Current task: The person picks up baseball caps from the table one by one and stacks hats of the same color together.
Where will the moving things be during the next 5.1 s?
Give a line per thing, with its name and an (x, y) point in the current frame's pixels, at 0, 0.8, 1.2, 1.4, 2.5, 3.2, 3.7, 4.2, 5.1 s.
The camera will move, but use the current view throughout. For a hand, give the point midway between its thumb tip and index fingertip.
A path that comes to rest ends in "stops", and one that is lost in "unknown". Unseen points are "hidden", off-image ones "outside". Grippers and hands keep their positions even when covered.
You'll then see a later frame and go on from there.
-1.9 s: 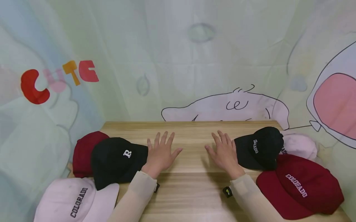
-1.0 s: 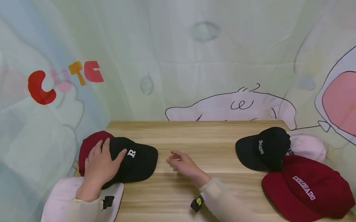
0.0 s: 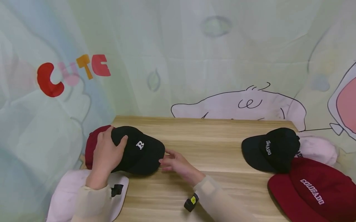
black cap with white R: (135, 151) (159, 142) (170, 141) (173, 142) (172, 146) (171, 147) stops
left hand: (113, 131) (143, 114) (162, 111) (166, 112) (164, 117) (170, 122) stops
right hand: (155, 154) (176, 151) (182, 153) (185, 155) (180, 160) stops

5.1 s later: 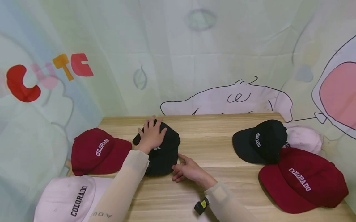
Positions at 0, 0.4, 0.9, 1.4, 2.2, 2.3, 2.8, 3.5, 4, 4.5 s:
black cap with white R: (161, 149) (153, 150) stops
black COLORADO cap: (261, 142) (261, 142) (261, 142) (261, 142) (258, 143) (258, 143) (253, 140) (226, 141) (204, 146) (175, 151)
left hand: (158, 123) (172, 127) (199, 138) (220, 145) (228, 140) (228, 141) (219, 143) (197, 151) (181, 164) (156, 172)
right hand: (169, 159) (174, 159) (219, 133) (258, 124) (268, 126) (267, 127) (256, 119) (229, 117) (206, 121) (173, 127)

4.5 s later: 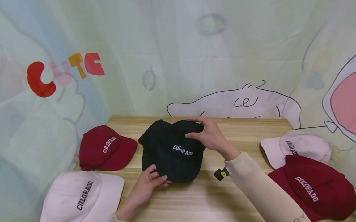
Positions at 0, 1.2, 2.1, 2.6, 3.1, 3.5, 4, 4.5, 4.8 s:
black COLORADO cap: (180, 151) (160, 156) stops
left hand: (160, 171) (142, 168) (140, 168) (161, 164) (197, 170) (218, 178) (238, 184) (248, 186) (254, 183)
right hand: (179, 128) (154, 131) (160, 130) (182, 129) (217, 133) (239, 139) (267, 148) (288, 155) (307, 158)

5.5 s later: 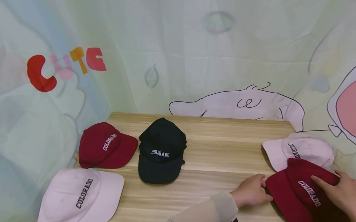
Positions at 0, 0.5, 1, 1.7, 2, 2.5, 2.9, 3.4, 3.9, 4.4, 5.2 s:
dark red COLORADO cap: (305, 191) (298, 189) (277, 181) (233, 163) (220, 160) (206, 159) (203, 158) (200, 156) (200, 157) (197, 159) (203, 153)
left hand: (261, 186) (261, 188) (240, 187) (206, 182) (196, 181) (184, 180) (181, 179) (178, 177) (177, 177) (164, 171) (85, 160)
right hand: (316, 172) (304, 163) (272, 151) (223, 137) (210, 136) (194, 135) (188, 135) (184, 133) (185, 133) (184, 137) (147, 167)

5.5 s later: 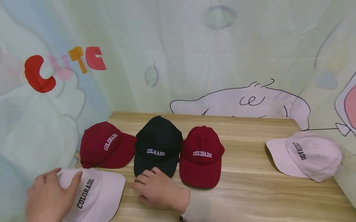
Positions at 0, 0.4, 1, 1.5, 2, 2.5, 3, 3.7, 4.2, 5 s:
pale pink COLORADO cap: (88, 195) (87, 195) (89, 195) (91, 190) (99, 186) (123, 175) (163, 166) (204, 159) (229, 159) (252, 158)
left hand: (65, 172) (60, 181) (51, 183) (53, 173) (68, 162) (101, 150) (148, 141) (192, 131) (226, 129) (250, 127)
right hand: (129, 190) (123, 200) (123, 201) (128, 198) (133, 195) (146, 177) (169, 157) (212, 145) (241, 147) (265, 154)

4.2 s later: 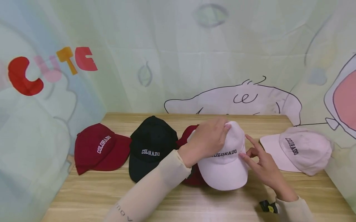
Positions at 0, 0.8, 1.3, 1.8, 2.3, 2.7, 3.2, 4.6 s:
pale pink COLORADO cap: (224, 157) (246, 155) (244, 157) (240, 156) stops
left hand: (220, 127) (244, 124) (240, 127) (237, 131) (234, 131) (231, 131) (214, 138) (139, 142)
right hand: (235, 144) (259, 151) (256, 154) (249, 156) (247, 158) (246, 157) (232, 157) (163, 167)

